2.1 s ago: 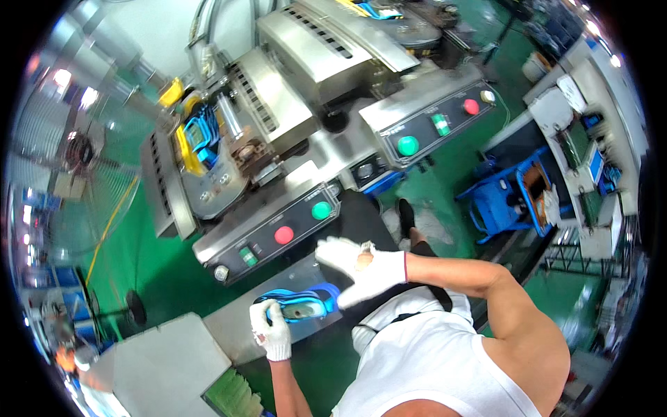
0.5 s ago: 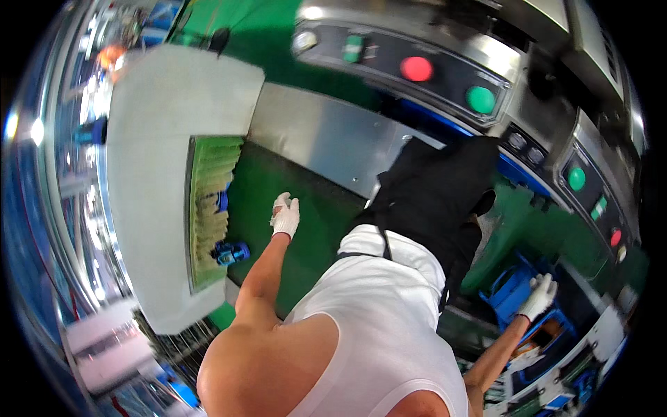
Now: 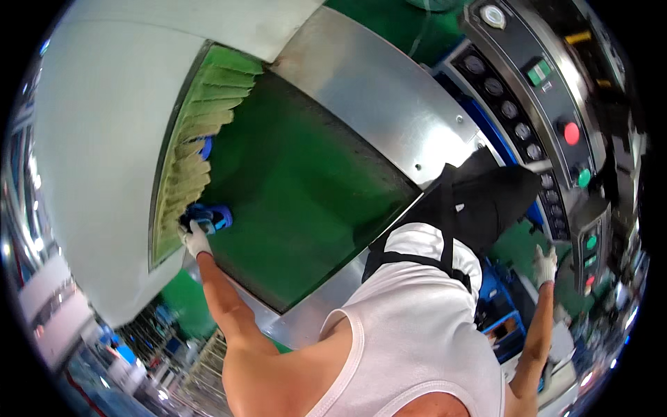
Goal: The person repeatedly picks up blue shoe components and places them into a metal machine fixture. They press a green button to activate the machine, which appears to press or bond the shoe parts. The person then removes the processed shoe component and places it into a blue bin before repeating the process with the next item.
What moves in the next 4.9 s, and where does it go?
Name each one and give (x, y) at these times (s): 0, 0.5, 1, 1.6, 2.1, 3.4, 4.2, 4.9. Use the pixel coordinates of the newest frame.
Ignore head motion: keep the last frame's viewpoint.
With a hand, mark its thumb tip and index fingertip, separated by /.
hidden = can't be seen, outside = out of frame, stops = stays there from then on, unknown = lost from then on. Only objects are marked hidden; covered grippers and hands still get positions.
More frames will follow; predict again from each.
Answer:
blue and black sneaker: (636, 205) (636, 205) (636, 205) (636, 205) (619, 172) (521, 207) (511, 228) (506, 380)
blue and black sneaker: (206, 218) (231, 205) (358, 169) (559, 297) (532, 282) (623, 185) (641, 219) (641, 219)
left hand: (191, 220)/(178, 226) (212, 208)/(207, 207) (315, 152)/(313, 144) (611, 255)/(628, 248) (635, 177)/(637, 172) (498, 220)/(518, 224) (518, 223)/(523, 222) (493, 397)/(511, 404)
right hand: (538, 252)/(552, 245) (536, 241)/(549, 228) (446, 221)/(466, 175) (529, 296)/(534, 279) (509, 296)/(497, 296) (624, 174)/(626, 183) (558, 210)/(579, 213) (486, 374)/(484, 377)

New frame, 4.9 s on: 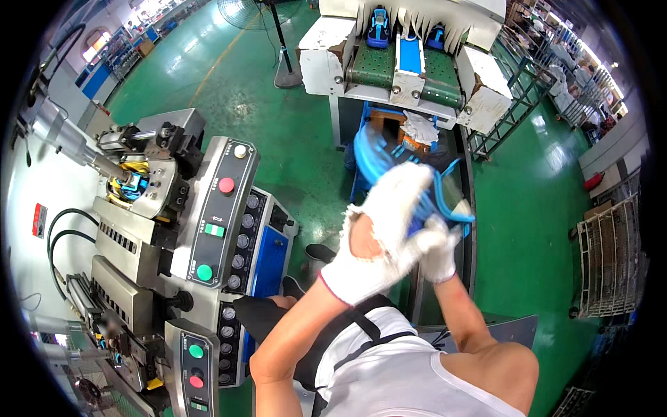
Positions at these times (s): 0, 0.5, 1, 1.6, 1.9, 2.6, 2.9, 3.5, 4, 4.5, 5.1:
blue and black sneaker: (114, 348) (114, 348) (114, 348) (114, 348) (114, 348) (114, 348) (137, 342) (133, 389) outside outside outside
blue and black sneaker: (409, 182) (458, 63) hidden hidden hidden hidden hidden hidden hidden hidden (437, 44)
blue and black sneaker: outside outside outside outside outside (235, 374) (247, 293) (226, 305) (123, 356) (137, 324) (121, 346)
left hand: (435, 235)/(425, 173) (334, 316)/(324, 297) outside outside outside (192, 389)/(164, 373) (132, 335)/(116, 341) (136, 401)/(125, 404) outside outside outside
right hand: (425, 221)/(435, 193) (452, 71)/(460, 68) (386, 170)/(388, 159) (329, 211)/(325, 197) (302, 269)/(295, 250) (237, 361)/(248, 377) (251, 296)/(253, 321) (265, 320)/(240, 296) (117, 346)/(119, 343) (126, 328)/(123, 311) (224, 371)/(193, 364)

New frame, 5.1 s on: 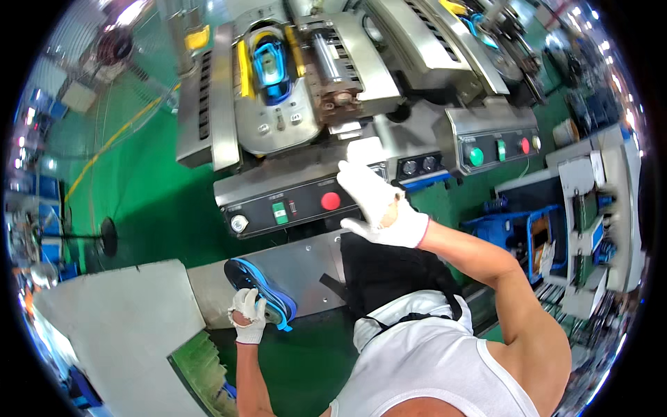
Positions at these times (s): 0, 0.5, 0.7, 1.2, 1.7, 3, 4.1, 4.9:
blue and black sneaker: (262, 294) (418, 263) (480, 261) (595, 222) hidden (602, 201) stops
blue and black sneaker: (479, 28) (479, 28) (479, 28) (479, 28) (479, 28) (479, 28) (479, 28) (500, 50)
blue and black sneaker: hidden hidden hidden hidden outside (277, 412) (512, 228) (504, 212)
left hand: (262, 301)/(254, 292) (382, 242)/(383, 242) (469, 222)/(467, 225) (494, 263)/(512, 240) (302, 324)/(290, 322) outside (494, 117)/(500, 84) (493, 18)/(489, 9)
right hand: (347, 217)/(338, 175) (411, 306)/(411, 250) (446, 298)/(465, 252) (588, 223)/(587, 238) (574, 199)/(573, 211) (483, 199)/(485, 176) (483, 256)/(475, 235) (499, 245)/(496, 243)

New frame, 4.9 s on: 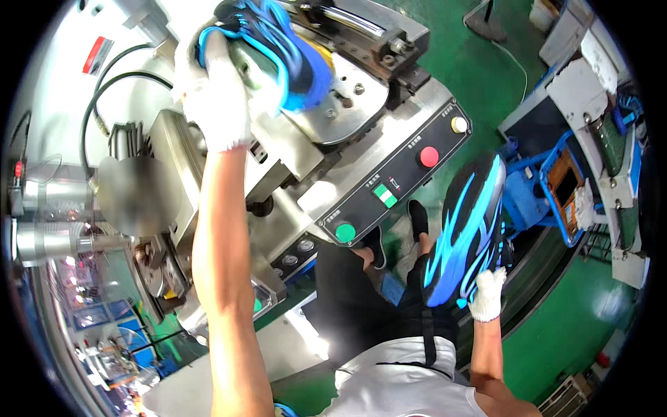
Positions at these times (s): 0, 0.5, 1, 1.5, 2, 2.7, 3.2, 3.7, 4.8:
blue and black sneaker: (273, 54) (320, 331) (312, 320) (325, 334) (453, 343) (642, 205) hidden hidden hidden
blue and black sneaker: (469, 231) (273, 67) (298, 64) (266, 50) stops
blue and black sneaker: outside outside outside outside outside outside outside (295, 416) (257, 349)
left hand: (218, 35)/(213, 23) (331, 338)/(341, 327) (332, 342)/(338, 328) (343, 328)/(345, 318) (478, 337)/(496, 332) (423, 332)/(427, 314) (309, 341)/(307, 336) (288, 415)/outside (198, 320)/(177, 291)
right hand: (478, 270)/(487, 253) (276, 38)/(305, 34) (288, 66)/(310, 48) (328, 247)/(318, 203) (419, 349)/(475, 310) (637, 201)/(637, 207) (578, 211)/(575, 202) (482, 207)/(486, 194) (285, 351)/(274, 335)

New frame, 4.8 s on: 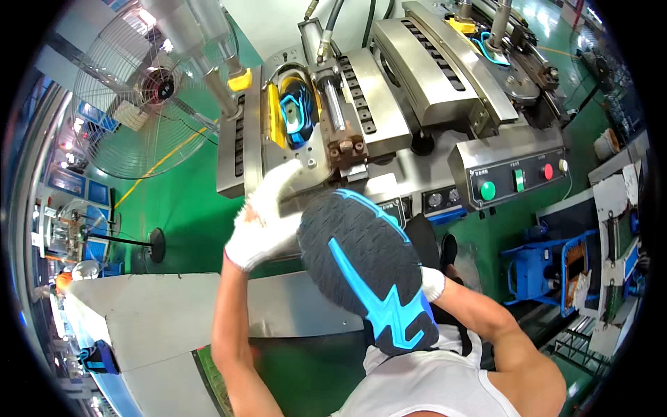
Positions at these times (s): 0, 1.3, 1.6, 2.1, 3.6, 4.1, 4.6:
blue and black sneaker: (296, 112) (268, 314) (277, 315) (291, 317) (635, 235) hidden hidden
blue and black sneaker: (367, 269) (282, 120) (311, 108) (276, 103) stops
left hand: (305, 208)/(296, 166) (276, 324)/(260, 318) (296, 335)/(277, 330) (304, 327)/(284, 318) (470, 298)/(482, 278) (314, 349)/(308, 346) outside
right hand: (384, 285)/(364, 269) (301, 106)/(304, 102) (303, 100)/(312, 91) (269, 153)/(282, 116) (632, 232)/(634, 239) (590, 235)/(594, 236) (501, 228)/(507, 208)

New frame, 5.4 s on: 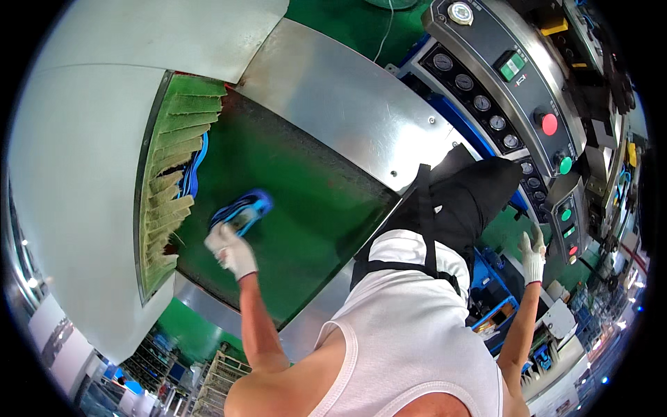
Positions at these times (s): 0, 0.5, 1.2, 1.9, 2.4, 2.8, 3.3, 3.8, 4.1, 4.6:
blue and black sneaker: hidden hidden (615, 185) (629, 220) (524, 214) (515, 198) (513, 213) (530, 277) (518, 354) (490, 379)
blue and black sneaker: (240, 214) (493, 188) (545, 280) (549, 277) (623, 193) (604, 163) (623, 179) stops
left hand: (225, 225)/(220, 224) (410, 186)/(414, 175) (618, 184)/(625, 163) unknown
right hand: (524, 235)/(534, 222) (420, 195)/(438, 166) (508, 283)/(502, 285) (518, 282)/(516, 288) (628, 195)/(618, 195) (603, 153)/(606, 161) (556, 184)/(578, 182) (480, 283)/(512, 279) (495, 341)/(496, 338) (493, 373)/(483, 372)

